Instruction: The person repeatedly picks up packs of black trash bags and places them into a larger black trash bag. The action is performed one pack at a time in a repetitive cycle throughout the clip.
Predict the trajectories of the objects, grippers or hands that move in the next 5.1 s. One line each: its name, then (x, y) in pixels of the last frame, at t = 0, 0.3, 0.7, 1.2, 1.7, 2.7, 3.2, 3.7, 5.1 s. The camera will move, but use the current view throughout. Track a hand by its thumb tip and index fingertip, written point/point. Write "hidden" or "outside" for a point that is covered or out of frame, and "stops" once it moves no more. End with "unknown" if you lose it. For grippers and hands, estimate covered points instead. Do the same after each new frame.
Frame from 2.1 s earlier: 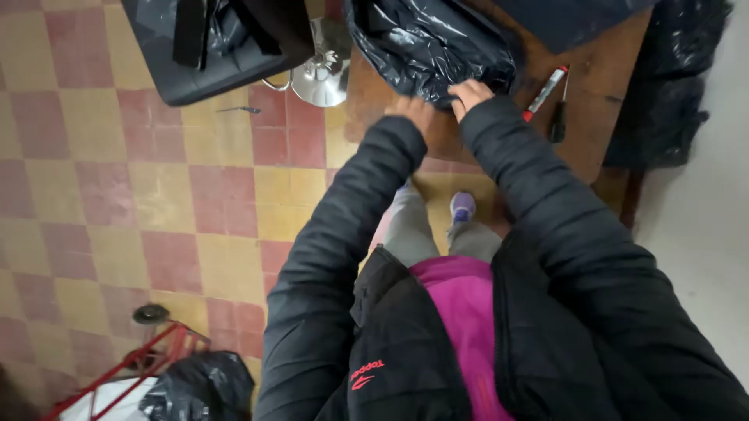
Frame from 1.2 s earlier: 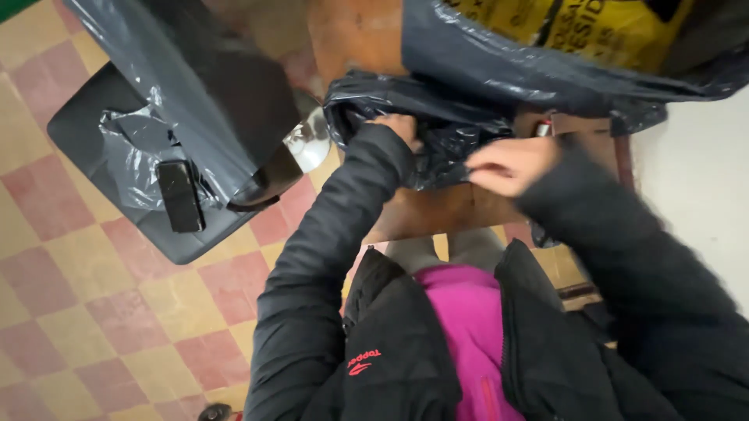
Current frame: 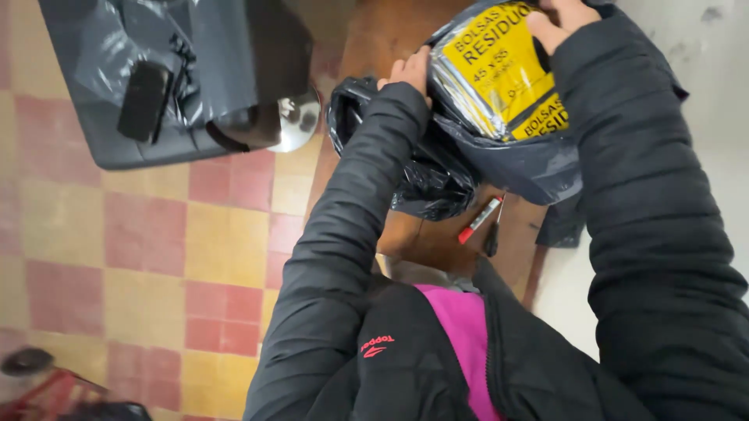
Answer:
large black bag of packs: (527, 99) (529, 96) (515, 99) (545, 87) (501, 107) (501, 107) (501, 107) (501, 107) (549, 85)
stack of yellow trash bag packs: (491, 64) (500, 61) (518, 64) (533, 59) (520, 66) (510, 70) (499, 80) (501, 77) (520, 69)
left hand: (425, 98)/(426, 46) (448, 107)/(457, 84) (454, 131)/(466, 111) (482, 119)/(468, 79) (519, 123)/(496, 85) (546, 140)/(508, 102) (574, 165)/(537, 111) (503, 136)/(475, 105) (479, 143)/(481, 128)
right hand: (530, 17)/outside (526, 32)/outside (546, 47)/(571, 15) (575, 38)/(575, 13) (577, 44)/(588, 2) (554, 55)/(557, 27) (556, 51)/(553, 28) (539, 62)/(537, 33) (561, 43)/(549, 23)

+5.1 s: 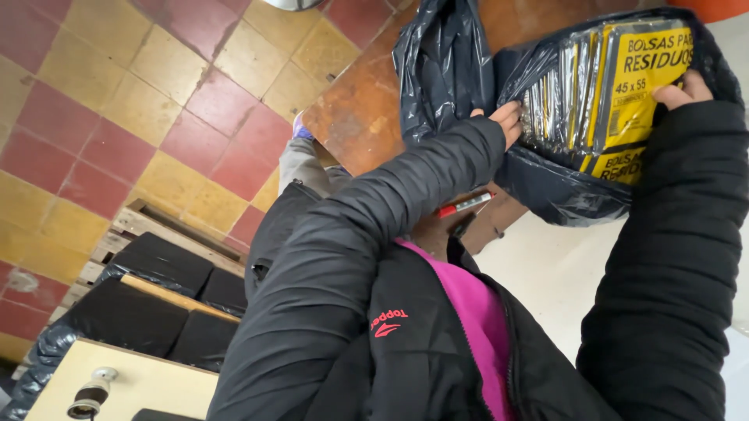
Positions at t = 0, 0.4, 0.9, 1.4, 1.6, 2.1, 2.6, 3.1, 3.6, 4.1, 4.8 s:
large black bag of packs: (609, 117) (603, 125) (581, 126) (610, 121) stops
stack of yellow trash bag packs: (620, 88) (639, 91) (639, 91) (637, 79) (633, 81) (625, 78) (627, 78) (638, 72) (733, 191) (657, 318) (607, 328)
left hand: (511, 129)/(523, 117) (521, 237)/(544, 234) (510, 207)/(528, 200) (558, 108)/(559, 81) (580, 109)/(574, 74) (594, 126)/(557, 84) (615, 107)/(572, 75) (627, 73)/(596, 56) (666, 183)/(723, 94) (552, 253)/(612, 182) (515, 240)/(555, 231)
right hand: (658, 88)/(658, 63) (583, 210)/(581, 198) (567, 229)/(572, 231) (644, 85)/(692, 63) (636, 82)/(675, 54) (635, 73)/(652, 60) (642, 73)/(642, 59) (638, 77)/(645, 60) (660, 174)/(681, 114) unknown

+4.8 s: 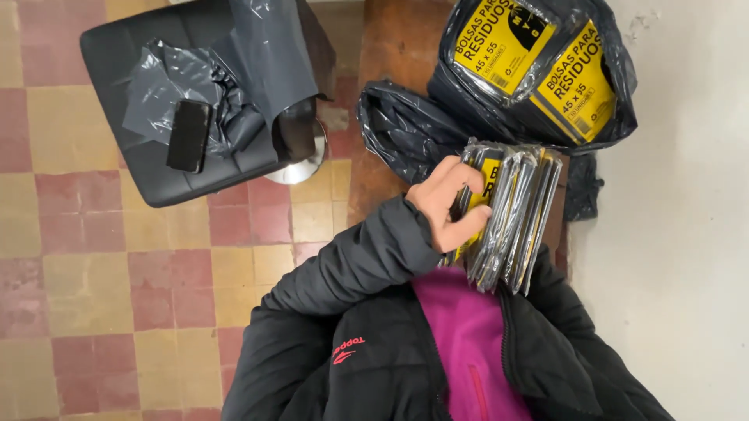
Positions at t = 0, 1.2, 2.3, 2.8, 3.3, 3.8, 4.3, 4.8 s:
stack of yellow trash bag packs: (507, 216) (560, 207) (553, 197) (545, 194) (539, 191) (539, 189) (537, 188) (528, 190)
left hand: (473, 206)/(479, 184) (544, 216)/(542, 193) (526, 193)/(531, 159) (522, 191)/(524, 171) (519, 192)/(517, 167) (536, 192)/(532, 163) (528, 196)/(529, 172) (516, 194)/(526, 177)

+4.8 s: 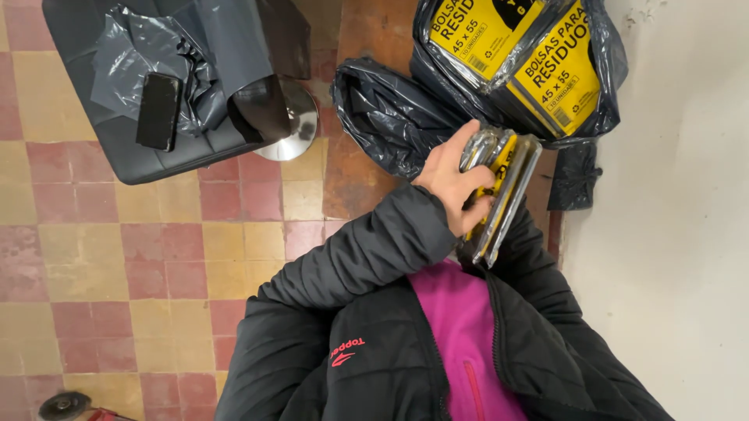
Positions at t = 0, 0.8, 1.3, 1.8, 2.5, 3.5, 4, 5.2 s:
stack of yellow trash bag packs: (496, 194) (483, 188) hidden hidden (436, 208) (370, 186) (398, 122) (398, 161)
left hand: (482, 198)/(492, 181) (466, 193)/(477, 156) (485, 85)/(478, 61) (445, 8)/outside (402, 191)/(391, 181) (355, 204)/(361, 184) (381, 168)/(370, 133) (382, 129)/(376, 113)

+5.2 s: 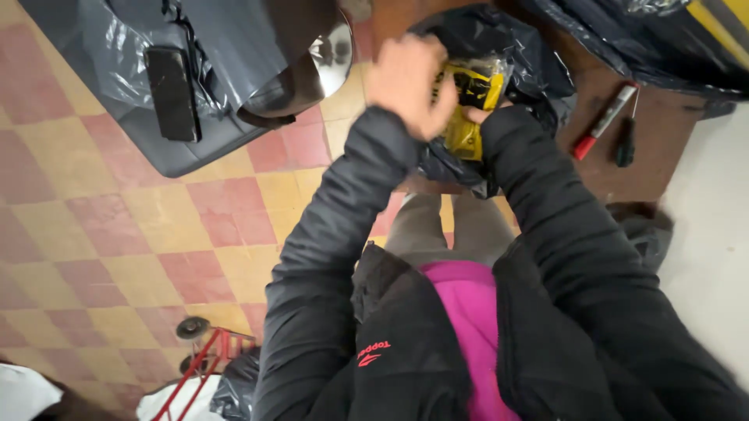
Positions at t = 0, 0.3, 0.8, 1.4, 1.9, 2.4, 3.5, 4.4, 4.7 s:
small black trash bag: (491, 94) (482, 89) (517, 108) (484, 185) stops
stack of yellow trash bag packs: (468, 103) (468, 91) (455, 90) (478, 168) stops
stack of yellow trash bag packs: (723, 26) (723, 26) (723, 26) outside outside outside (658, 215) (651, 228) (645, 226)
left hand: (450, 77)/(441, 52) (497, 140)/(499, 128) (475, 130)/(471, 122) outside outside outside (590, 238)/(599, 141) (608, 268)/(626, 201) (607, 267)/(618, 176)
right hand: (468, 111)/(471, 81) (506, 119)/(515, 99) (557, 142)/(563, 135) outside outside outside (585, 99)/(590, 6) (616, 143)/(603, 98) (619, 159)/(605, 117)

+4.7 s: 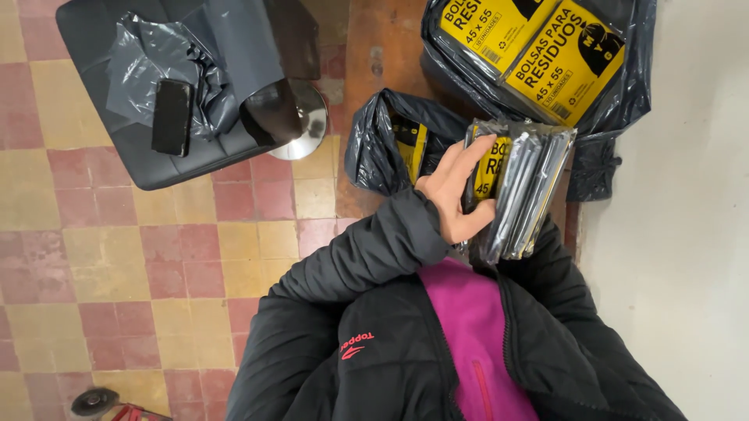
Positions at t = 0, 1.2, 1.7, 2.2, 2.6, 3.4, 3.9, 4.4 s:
stack of yellow trash bag packs: (517, 192) (514, 192) (521, 194) (531, 198) (543, 196) (550, 191) (543, 192) (524, 187)
left hand: (491, 204)/(486, 135) (512, 217)/(504, 160) (479, 197)/(518, 160) (492, 207)/(535, 169) (531, 222)/(525, 185) (515, 206)/(533, 193) (518, 224)/(523, 181) (532, 222)/(511, 192)
right hand: (513, 177)/(503, 152) (525, 157)/(511, 130) (521, 159)/(508, 131) (522, 174)/(508, 146) (548, 188)/(523, 145) (544, 182)/(532, 158) (534, 180)/(522, 155) (525, 167)/(512, 143)

